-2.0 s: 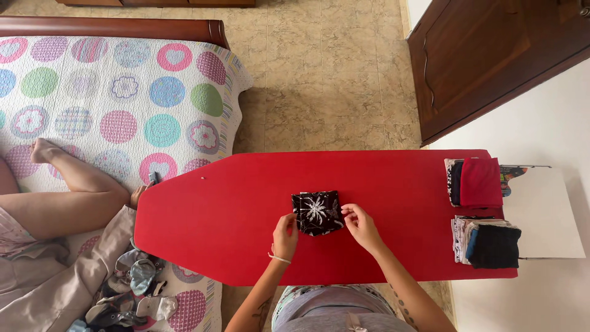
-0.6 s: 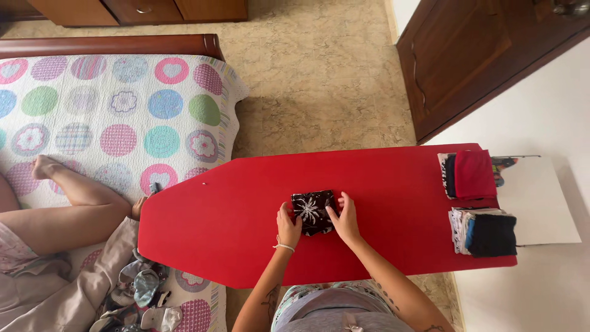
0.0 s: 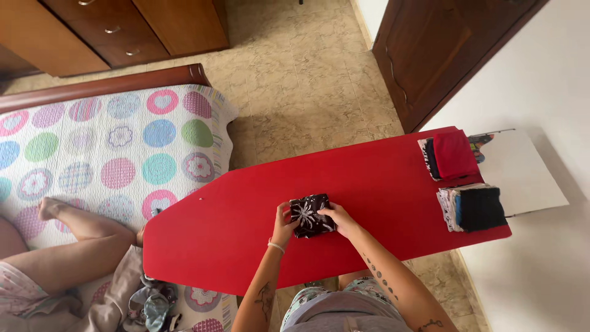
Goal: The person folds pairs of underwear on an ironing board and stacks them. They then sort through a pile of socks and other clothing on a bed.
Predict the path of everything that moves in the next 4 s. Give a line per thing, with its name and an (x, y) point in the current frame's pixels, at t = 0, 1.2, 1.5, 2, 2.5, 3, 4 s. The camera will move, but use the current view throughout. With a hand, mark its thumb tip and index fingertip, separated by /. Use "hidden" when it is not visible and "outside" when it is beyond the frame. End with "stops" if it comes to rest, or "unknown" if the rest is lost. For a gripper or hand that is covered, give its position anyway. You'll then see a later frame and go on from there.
folded black floral underwear: (311, 215) (466, 148) (455, 147) (462, 147) (462, 153) (462, 153) hidden
left hand: (299, 222)/(290, 202) (445, 159)/(447, 135) (437, 160)/(434, 137) (427, 169)/(416, 147) (400, 227)/(393, 213) (390, 237)/(385, 222) outside
right hand: (313, 211)/(316, 207) (480, 149)/(473, 132) (472, 150)/(466, 132) (455, 144)/(449, 130) (434, 149)/(428, 134) (460, 133)/(459, 122) (294, 275)/(286, 269)

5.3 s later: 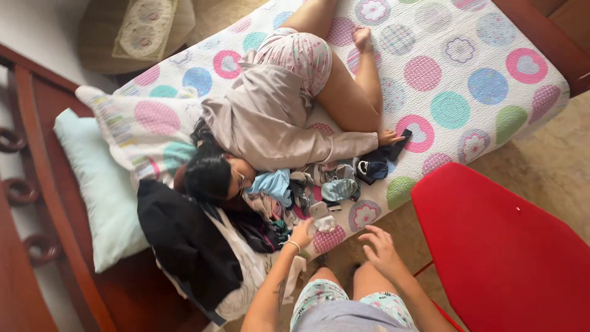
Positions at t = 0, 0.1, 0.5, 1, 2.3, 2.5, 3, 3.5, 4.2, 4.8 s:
bunch of striped and dotted socks: hidden hidden hidden hidden (306, 175) (311, 173) (375, 216) (417, 249) (491, 258) (499, 261)
left hand: (315, 234)/(317, 214) (310, 218)/(310, 198) (300, 209)/(307, 181) (303, 179)/(308, 156) (301, 185)/(306, 184) (308, 187)/(307, 185) (369, 231)/(357, 226) (397, 269)/(407, 259) (418, 272)/(435, 262) (401, 242)/(409, 227)
right hand: (365, 246)/(360, 240) (355, 241)/(349, 236) (355, 223)/(349, 221) (368, 211)/(363, 209) (360, 219)/(353, 217) (359, 221)/(352, 219) (387, 224)/(360, 215) (407, 245)/(402, 233) (486, 268)/(520, 245) (527, 258)/(526, 243)

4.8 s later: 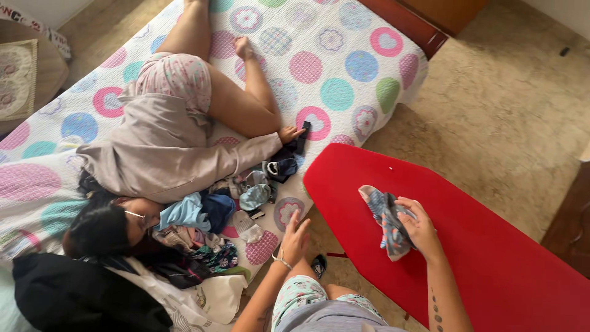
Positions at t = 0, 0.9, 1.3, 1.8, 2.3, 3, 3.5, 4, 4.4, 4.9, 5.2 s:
bunch of striped and dotted socks: (389, 222) (401, 224) stops
bunch of navy and light blue socks: (263, 189) (263, 189) (281, 181) (287, 168) (316, 159) (377, 212) (363, 199) stops
plain black underwear: hidden (286, 161) (286, 161) (292, 148) (337, 153) (415, 217) (441, 259) (444, 249) stops
left hand: (308, 234)/(310, 218) (266, 186)/(286, 170) (274, 176)/(287, 174) (283, 170)/(290, 157) (305, 168)/(319, 158) (370, 219)/(383, 201) (361, 206)/(367, 175) (346, 212)/(333, 179) (309, 226)/(290, 200) (275, 240)/(264, 221) (243, 240)/(233, 225)
right hand: (399, 214)/(395, 201) (334, 172)/(327, 171) (335, 169)/(328, 168) (337, 173)/(330, 172) (340, 182)/(356, 157) (426, 240)/(430, 235) (428, 283)/(429, 275) (438, 267)/(433, 259) (404, 250)/(397, 242) (334, 244)/(326, 238) (292, 236)/(283, 232)

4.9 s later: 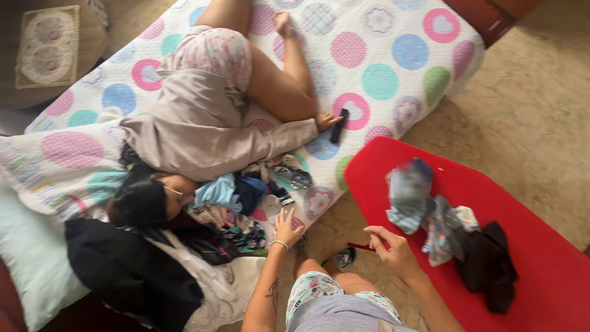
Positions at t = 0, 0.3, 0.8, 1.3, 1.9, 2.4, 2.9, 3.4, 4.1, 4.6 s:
left hand: (305, 227)/(295, 207) (273, 223)/(263, 207) (243, 176)/(240, 173) (234, 156)/(243, 163) (230, 160)/(231, 159) (219, 145)/(221, 144) (221, 140)/(223, 141) (243, 162)/(248, 158) (259, 171)/(260, 166) (278, 187)/(277, 186)
right hand: (374, 240)/(365, 232) (330, 227)/(321, 222) (314, 217)/(305, 211) (329, 203)/(321, 200) (324, 197)/(316, 193) (326, 198)/(319, 195) (321, 199)/(314, 197) (312, 200)/(305, 197) (313, 203)/(306, 200) (309, 210)/(303, 207)

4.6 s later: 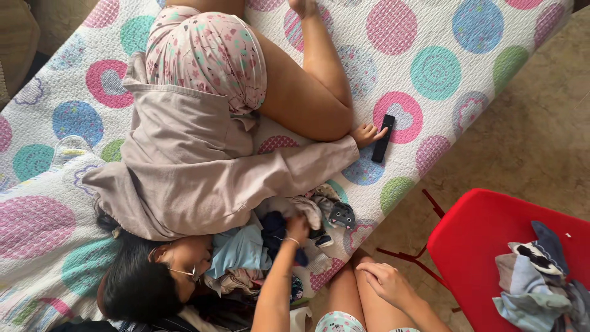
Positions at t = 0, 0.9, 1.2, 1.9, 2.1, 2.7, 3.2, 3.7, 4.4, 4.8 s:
bunch of gray and white socks: (307, 208) (317, 207) (323, 199) (324, 202) (323, 198) (327, 225) (321, 215) (326, 220) (582, 324) outside
left hand: (308, 221)/(307, 220) (323, 186)/(316, 176) (329, 206)/(339, 189) (325, 193)/(326, 173) (327, 205)/(327, 188) (325, 239)/(334, 228) (315, 228)/(319, 207) (316, 236)/(314, 217) (532, 328)/(546, 298) (547, 301)/(578, 278)
right hand: (367, 273)/(358, 268) (380, 273)/(370, 267) (384, 272)/(375, 265) (388, 274)/(379, 267) (386, 275)/(377, 269) (379, 273)/(372, 272) (383, 277)/(376, 276) (390, 296)/(381, 293) outside outside

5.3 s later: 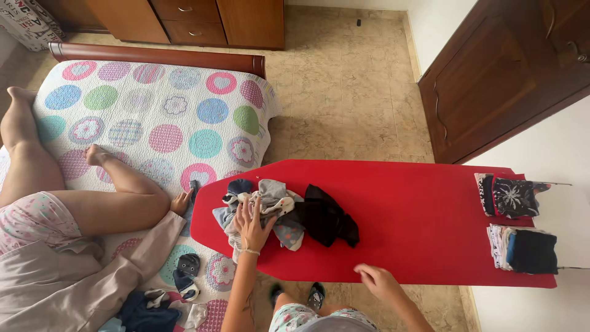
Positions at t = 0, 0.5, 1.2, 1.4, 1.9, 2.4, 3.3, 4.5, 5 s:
plain black underwear: (325, 217) (324, 216) (340, 221) (371, 237) (436, 271) (421, 256) (394, 215) (422, 219) (427, 249)
bunch of gray and white socks: (268, 206) (255, 217) stops
left hand: (276, 217)/(259, 197) (303, 237)/(296, 217) (331, 222)/(337, 210) (365, 233)/(383, 211) (409, 232)/(412, 224) (375, 220)/(373, 216) (331, 200)/(326, 198) (352, 205)/(350, 205) (361, 246)/(360, 242)
right hand: (361, 274)/(354, 270) (335, 232)/(341, 229) (358, 220)/(353, 214) (392, 229)/(388, 241) (461, 257)/(458, 243) (500, 250)/(493, 243) (486, 211)/(470, 203) (526, 218)/(537, 224) (538, 253)/(529, 250)

